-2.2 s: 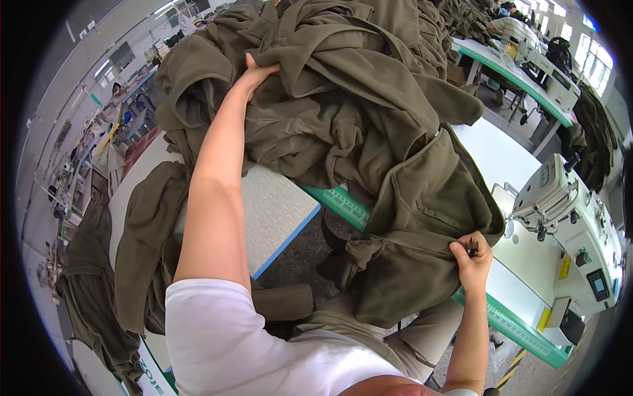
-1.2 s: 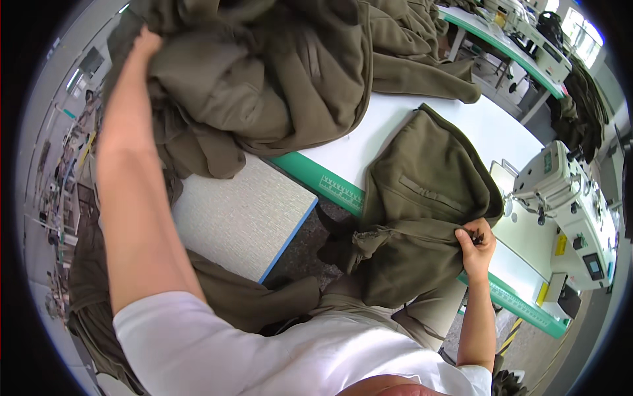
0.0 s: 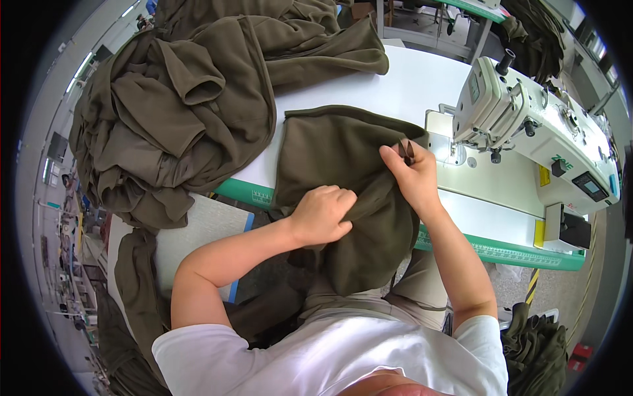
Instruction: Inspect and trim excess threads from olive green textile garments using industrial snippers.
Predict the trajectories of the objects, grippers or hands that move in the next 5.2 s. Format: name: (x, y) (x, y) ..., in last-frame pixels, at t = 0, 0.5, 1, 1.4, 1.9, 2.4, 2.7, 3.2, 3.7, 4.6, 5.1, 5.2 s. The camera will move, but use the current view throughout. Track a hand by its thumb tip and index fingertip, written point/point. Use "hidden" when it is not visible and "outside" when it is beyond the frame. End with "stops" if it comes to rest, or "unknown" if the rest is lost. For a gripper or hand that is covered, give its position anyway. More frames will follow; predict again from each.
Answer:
black thread snips: (407, 152) (386, 72) (390, 108) (405, 103) (402, 102) (398, 98) (395, 96) (394, 95) (397, 96) (399, 93) (390, 102) (385, 103)
olive green fleece garment: (351, 198) (368, 190) (365, 181) (358, 186) stops
olive green fleece garment: (203, 99) (203, 99) (226, 75) (244, 71) (244, 82) (244, 82) (244, 84) (245, 86) (239, 89) (237, 97) (232, 96) (241, 98)
left hand: (339, 223)/(352, 194) (367, 115)/(369, 106) (354, 27)/(342, 21) (365, 65)/(362, 58) (358, 100)/(372, 94) (368, 88)/(364, 90) (366, 85)/(365, 93) (367, 82)/(367, 90) (370, 87)/(369, 89) (238, 48)/(237, 42) (314, 86)/(315, 80) (335, 106)/(334, 101)
right hand: (383, 150)/(393, 165) (369, 81)/(374, 76) (376, 105)/(374, 99) (385, 96)/(383, 90) (379, 98)/(377, 101) (379, 97)/(378, 103) (379, 95)/(376, 106) (379, 96)/(375, 107) (381, 96)/(380, 102) (387, 92)/(390, 81) (373, 105)/(374, 95) (367, 106)/(364, 100)

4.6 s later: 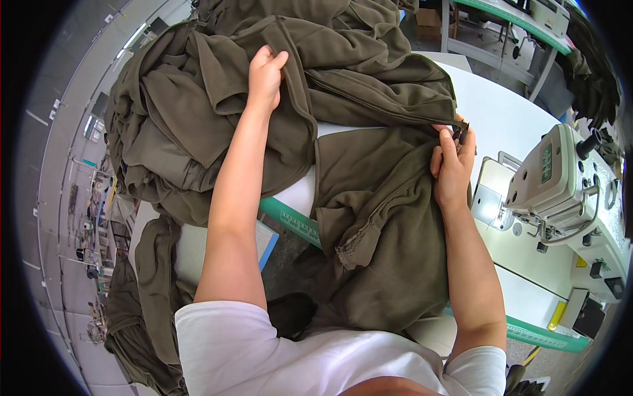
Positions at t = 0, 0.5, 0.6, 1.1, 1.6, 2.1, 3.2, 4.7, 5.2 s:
black thread snips: (459, 134) (447, 147) (440, 149) (441, 145) (438, 140) (436, 140) (421, 169) (443, 161) (437, 159)
olive green fleece garment: (277, 104) (271, 110) (280, 114) (296, 131) (299, 128) (294, 131) (289, 132) (200, 68) (213, 103)
left hand: (281, 49)/(281, 42) (357, 121)/(361, 112) (380, 150)/(380, 141) (402, 144)/(397, 135) (396, 135)/(402, 135) (394, 131)/(398, 136) (382, 159)/(382, 153) (97, 15)/(91, 32) (207, 33)/(197, 24)
right hand: (445, 130)/(451, 116) (427, 148)/(431, 135) (419, 150)/(417, 140) (415, 143)/(415, 152) (417, 142)/(418, 153) (411, 148)/(413, 150) (398, 165)/(403, 159) (428, 152)/(432, 141) (422, 152)/(426, 141)

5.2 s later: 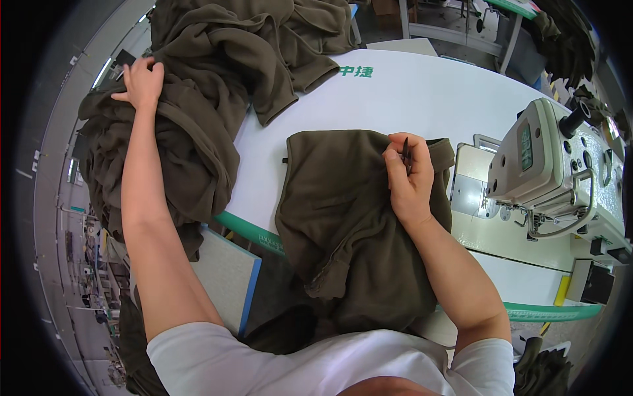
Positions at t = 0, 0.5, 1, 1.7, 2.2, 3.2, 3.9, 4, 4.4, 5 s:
black thread snips: (407, 156) (402, 159) (403, 158) (404, 154) (400, 158) (394, 154) (398, 153) (398, 154) (404, 159) (393, 164)
olive green fleece garment: (356, 223) (354, 216) (360, 208) (362, 207) (353, 223) (352, 234) (361, 233) (362, 231) (357, 224) (362, 204)
olive green fleece garment: (257, 49) (254, 52) (258, 54) (254, 53) (254, 53) (263, 31) (228, 94) (228, 94) (277, 64) (275, 41)
left hand: (162, 67)/(152, 59) (347, 57)/(346, 49) (336, 48)/(332, 46) (324, 44)/(326, 42) (337, 50)/(340, 46) outside (139, 94)/(131, 88) (154, 51)/(144, 36) outside (245, 2)/outside
right hand: (389, 152)/(392, 140) (388, 154)/(388, 143) (387, 154)/(386, 144) (386, 153)/(385, 144) (383, 156)/(383, 149) (379, 152)/(379, 149) (383, 152)/(382, 149) (382, 154)/(381, 151) (383, 158)/(382, 153) (375, 162)/(376, 156)

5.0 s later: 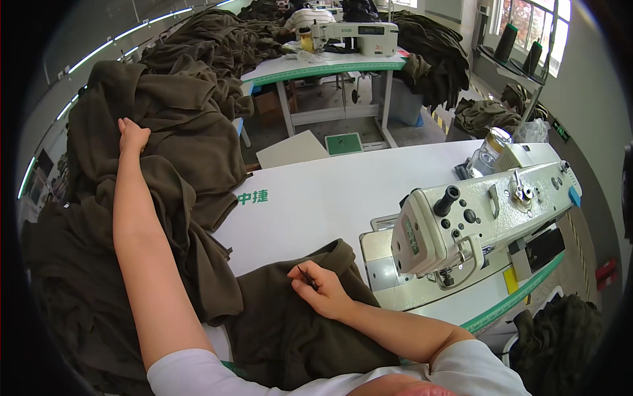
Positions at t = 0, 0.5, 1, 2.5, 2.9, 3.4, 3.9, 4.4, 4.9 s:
black thread snips: (309, 279) (310, 279) (300, 279) (307, 261) (307, 261) (306, 264) (313, 252) (304, 263) (311, 256)
olive green fleece garment: (297, 322) (298, 322) (295, 331) (312, 369) (305, 369) (306, 366) (332, 386) (323, 367) (327, 373)
olive green fleece garment: (173, 173) (177, 173) (168, 180) (129, 307) (120, 312) (116, 296) (164, 276) (162, 256) (171, 259)
left hand: (142, 132)/(134, 116) (149, 152)/(137, 137) (110, 121)/(100, 124) (145, 365)/(137, 362) (123, 357)/(131, 364) (118, 352)/(130, 356) (291, 360)/(285, 343) (80, 210)/(68, 217) (264, 310)/(246, 310)
right hand: (293, 284)/(292, 278) (296, 285)/(294, 278) (288, 285)/(287, 278) (294, 269)/(290, 265) (293, 268)/(289, 265) (294, 269)/(290, 266) (304, 261)/(298, 246) (292, 271)/(288, 252) (304, 263)/(304, 237)

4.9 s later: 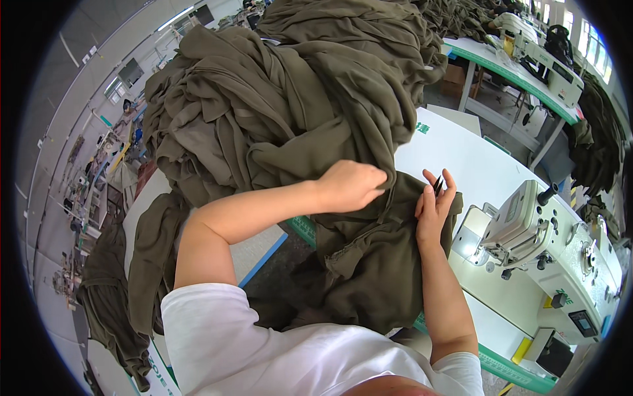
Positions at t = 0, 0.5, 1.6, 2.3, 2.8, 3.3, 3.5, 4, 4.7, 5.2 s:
black thread snips: (437, 186) (437, 186) (432, 205) (420, 217) (408, 212) (403, 209) (396, 213) (387, 251) (399, 235) (444, 211)
olive green fleece garment: (331, 119) (343, 129) (376, 150) (374, 128) (382, 149) (385, 145) (374, 124) (388, 151) (366, 169) (390, 183)
left hand: (384, 188)/(370, 180) (356, 74)/(363, 59) (343, 63)/(322, 57) outside (358, 191)/(367, 173) (381, 61)/(393, 58) (310, 0)/outside (373, 183)/(372, 183) (294, 120)/(281, 98) (399, 180)/(388, 168)
right hand: (430, 186)/(442, 171) (427, 186)/(442, 170) (416, 196)/(440, 179) (402, 206)/(418, 188) (400, 205)/(417, 176) (399, 207)/(411, 173) (395, 210)/(406, 175) (386, 229)/(389, 213) (397, 218)/(395, 206) (417, 205)/(428, 184)

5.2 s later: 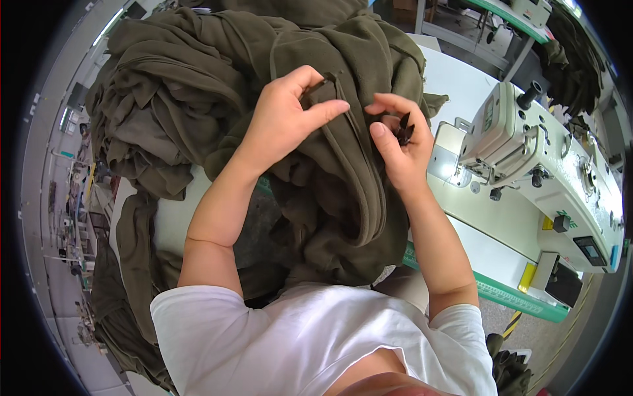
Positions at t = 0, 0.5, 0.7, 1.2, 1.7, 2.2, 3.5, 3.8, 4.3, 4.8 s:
black thread snips: (405, 130) (414, 111) (425, 102) (422, 98) (430, 103) (422, 101) (399, 126) (393, 139) (432, 124) (418, 119)
olive green fleece garment: (331, 109) (342, 120) (346, 121) (350, 122) (349, 124) (348, 124) (345, 125) (341, 124) (301, 90) (318, 97)
left hand: (341, 103)/(327, 94) (373, 135)/(356, 123) (378, 123)/(371, 130) (379, 118)/(376, 130) (381, 121)/(375, 131) (377, 111)/(373, 124) (349, 114)/(352, 104) (340, 127)/(340, 116) (118, 15)/(110, 23) (353, 87)/(353, 56)
right hand: (370, 127)/(377, 101) (378, 112)/(382, 109) (391, 105)/(390, 111) (394, 103)/(393, 110) (397, 106)/(399, 110) (393, 105)/(394, 108) (365, 135)/(374, 126) (365, 133)/(370, 128) (413, 112)/(413, 99) (406, 112)/(411, 104)

